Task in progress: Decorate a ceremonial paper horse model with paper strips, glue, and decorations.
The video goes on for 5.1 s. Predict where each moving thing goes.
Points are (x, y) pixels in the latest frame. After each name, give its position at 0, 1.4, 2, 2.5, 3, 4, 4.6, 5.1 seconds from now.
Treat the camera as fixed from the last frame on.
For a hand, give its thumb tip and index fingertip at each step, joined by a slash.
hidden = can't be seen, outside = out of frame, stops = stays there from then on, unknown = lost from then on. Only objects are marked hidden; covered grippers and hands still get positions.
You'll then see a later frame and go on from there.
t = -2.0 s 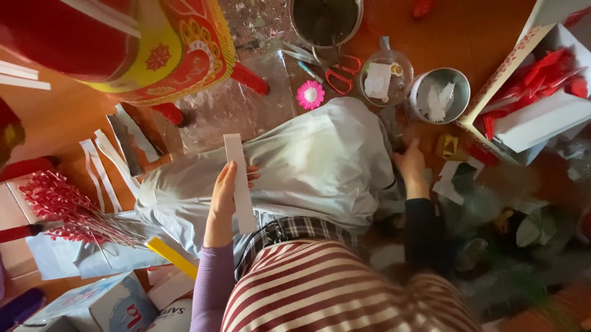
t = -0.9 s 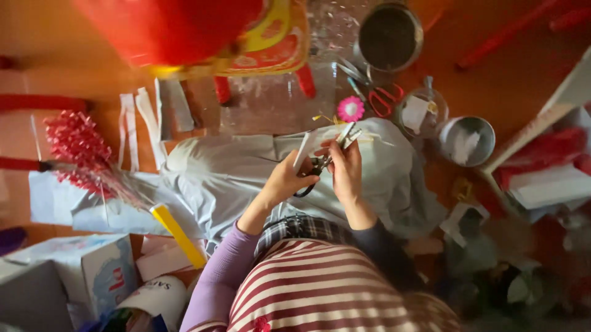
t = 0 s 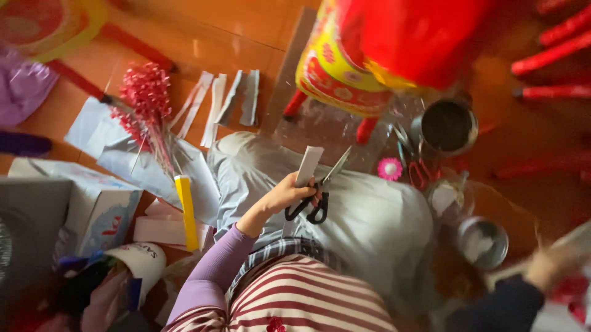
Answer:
black-handled pinking shears: (319, 191) (340, 180) (338, 193) (342, 175) (356, 167) (318, 175) (312, 196) (315, 194)
white layered paper strip: (304, 180) (322, 168) (285, 131) (302, 154) (324, 181) (283, 129) (275, 129) (272, 126)
left hand: (313, 192)/(311, 188) (332, 181)/(329, 178) (273, 108)/(295, 99) (282, 131)/(282, 112) (312, 184)/(325, 173) (288, 149)/(289, 132) (284, 140)/(283, 129) (285, 139)/(282, 127)
right hand: (567, 229)/(573, 220) (339, 199)/(333, 176) (330, 218)/(329, 191) (321, 199)/(331, 174) (343, 186)/(344, 164) (318, 189)/(311, 181) (304, 222)/(306, 191) (308, 223)/(308, 190)

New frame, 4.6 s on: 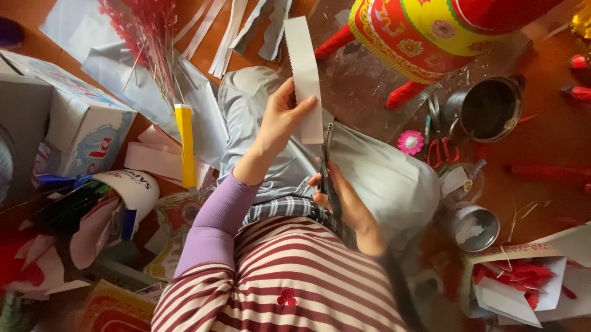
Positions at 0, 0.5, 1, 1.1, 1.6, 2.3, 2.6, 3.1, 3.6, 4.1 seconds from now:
black-handled pinking shears: (326, 168) (326, 165) (327, 166) (327, 165) (326, 164) (330, 156) (333, 156) (333, 163) (338, 159) (336, 158)
white layered paper strip: (306, 81) (303, 77) (305, 77) (305, 76) (305, 75) (318, 89) (325, 88) (325, 84) (335, 104) (332, 106)
left hand: (314, 98)/(315, 83) (315, 97)/(314, 80) (316, 98)/(316, 81) (316, 98)/(316, 81) (317, 99)/(316, 80) (326, 111)/(326, 90) (332, 114)/(331, 92) (332, 100)/(327, 67) (341, 117)/(337, 90) (336, 82)/(335, 83)
right hand: (313, 195)/(319, 160) (312, 193)/(320, 159) (309, 193)/(319, 161) (308, 193)/(318, 160) (309, 192)/(318, 164) (312, 180)/(327, 148) (312, 181)/(328, 151) (316, 186)/(328, 161) (319, 179)/(336, 151) (318, 182)/(332, 155)

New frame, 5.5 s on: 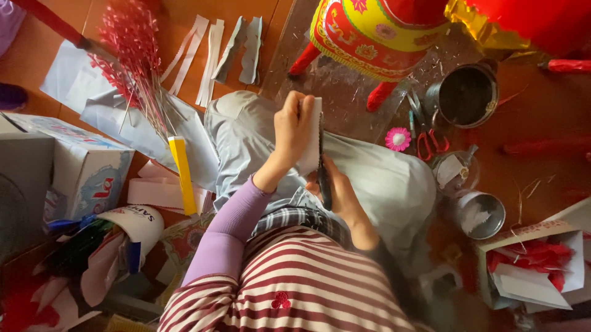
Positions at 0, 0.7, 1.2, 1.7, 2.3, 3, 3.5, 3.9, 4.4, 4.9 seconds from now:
black-handled pinking shears: (322, 161) (328, 162) (329, 157) (315, 168) (385, 153) (388, 153) (386, 162) stops
white layered paper strip: (312, 138) (315, 143) (310, 145) (303, 151) (282, 147) (270, 133) (283, 140) (308, 154) (311, 160) (298, 151)
left hand: (309, 97)/(305, 102) (315, 107)/(311, 114) (311, 120)/(309, 111) (303, 129)/(318, 134) (276, 118)/(293, 125) (259, 108)/(278, 112) (275, 113)/(295, 120) (319, 132)/(329, 144) (321, 135)/(331, 143) (302, 118)/(314, 123)
right hand: (304, 185)/(314, 161) (307, 181)/(313, 163) (305, 176)/(311, 160) (304, 180)/(304, 172) (377, 171)/(389, 143) (389, 158)/(390, 147) (322, 132)/(324, 129) (329, 141)/(320, 146) (380, 151)/(376, 148) (407, 173)/(416, 167)

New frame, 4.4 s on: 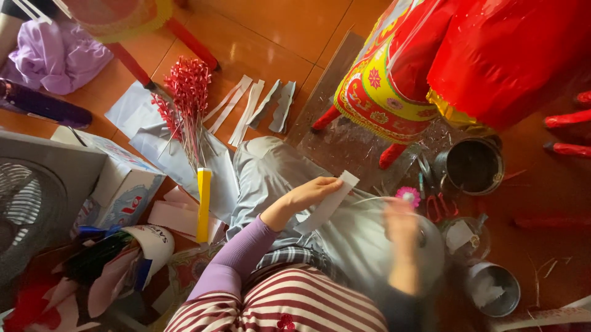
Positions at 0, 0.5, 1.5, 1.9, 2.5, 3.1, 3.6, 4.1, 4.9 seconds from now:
black-handled pinking shears: (398, 213) (398, 213) (395, 212) (403, 203) (366, 219) (324, 207) stops
white layered paper strip: (328, 203) (318, 193) (356, 199) (373, 214) (328, 131) (312, 124) (311, 124) (309, 122) (316, 140)
left hand: (340, 181)/(348, 191) (325, 164)/(334, 170) (361, 197)/(364, 206) (368, 219)/(365, 224) (329, 148)/(343, 146) (310, 132)/(321, 125) (307, 130)/(319, 125) (306, 123)/(316, 121) (312, 129)/(320, 125)
right hand: (392, 204)/(389, 200) (418, 230)/(427, 225) (389, 236)/(402, 215) (383, 220)/(407, 206) (351, 246)/(364, 212) (314, 239)/(326, 203) (313, 233)/(325, 204) stops

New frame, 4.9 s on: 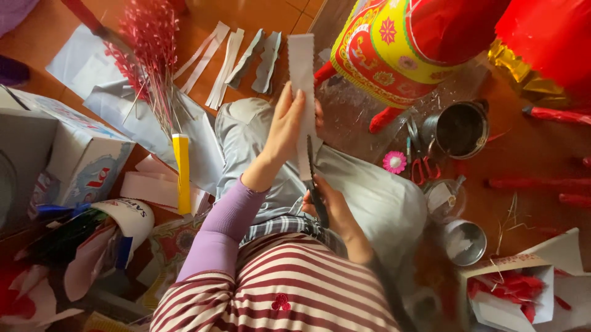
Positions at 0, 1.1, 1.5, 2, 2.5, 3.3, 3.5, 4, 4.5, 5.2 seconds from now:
black-handled pinking shears: (314, 183) (313, 179) (314, 175) (315, 175) (318, 166) (320, 163) (320, 164) (318, 169) (389, 166) (465, 219)
white layered paper strip: (304, 106) (308, 131) (311, 135) (311, 133) (313, 132) (311, 140) (309, 141) (310, 124) (328, 103) (328, 103)
left hand: (300, 92)/(309, 87) (301, 92)/(305, 100) (308, 105)/(305, 116) (309, 107)/(304, 120) (312, 113)/(311, 122) (319, 111)/(316, 122) (319, 115)/(317, 126) (325, 132)/(333, 126) (296, 123)/(301, 125) (321, 123)/(322, 126)
right hand: (302, 205)/(310, 175) (298, 203)/(308, 173) (297, 197)/(310, 168) (299, 194)/(310, 164) (300, 186)/(312, 160) (301, 188)/(320, 155) (300, 185)/(317, 158) (301, 187)/(312, 166) (365, 177)/(390, 164) (444, 214)/(472, 210)

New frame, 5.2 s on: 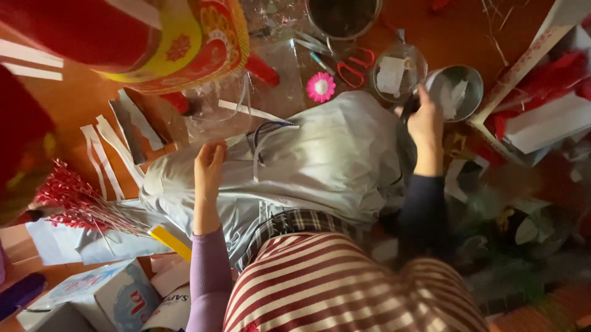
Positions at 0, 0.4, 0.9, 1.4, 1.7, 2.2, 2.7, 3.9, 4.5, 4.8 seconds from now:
black-handled pinking shears: (412, 101) (418, 86) (408, 103) stops
white layered paper strip: (242, 100) (242, 100) (242, 100) (260, 100) (246, 103) (244, 142) (270, 126) (277, 129) (279, 152) (362, 122)
narrow white and blue paper strip: (258, 113) (258, 113) (258, 113) (276, 132) (313, 103) (494, 117) hidden hidden hidden hidden
purple zigzag paper strip: hidden hidden hidden hidden hidden (243, 135) (251, 128) (272, 116) (253, 139) (249, 127)
left hand: (221, 146)/(226, 145) (222, 149)/(222, 145) (263, 124)/(245, 108) (250, 118)/(248, 106) (240, 128)/(239, 125) (249, 152)/(253, 154) (267, 147)/(261, 145) (258, 165)/(264, 163) (255, 159)/(246, 131) (254, 158)/(244, 130)
right hand: (393, 113)/(414, 85) (414, 106)/(427, 72) (298, 136)/(297, 122) (288, 139)/(289, 134) (354, 111)/(354, 105) (488, 137)/(509, 137) (280, 142)/(280, 141) (305, 108)/(286, 102) (271, 167)/(268, 162) (363, 133)/(361, 134)

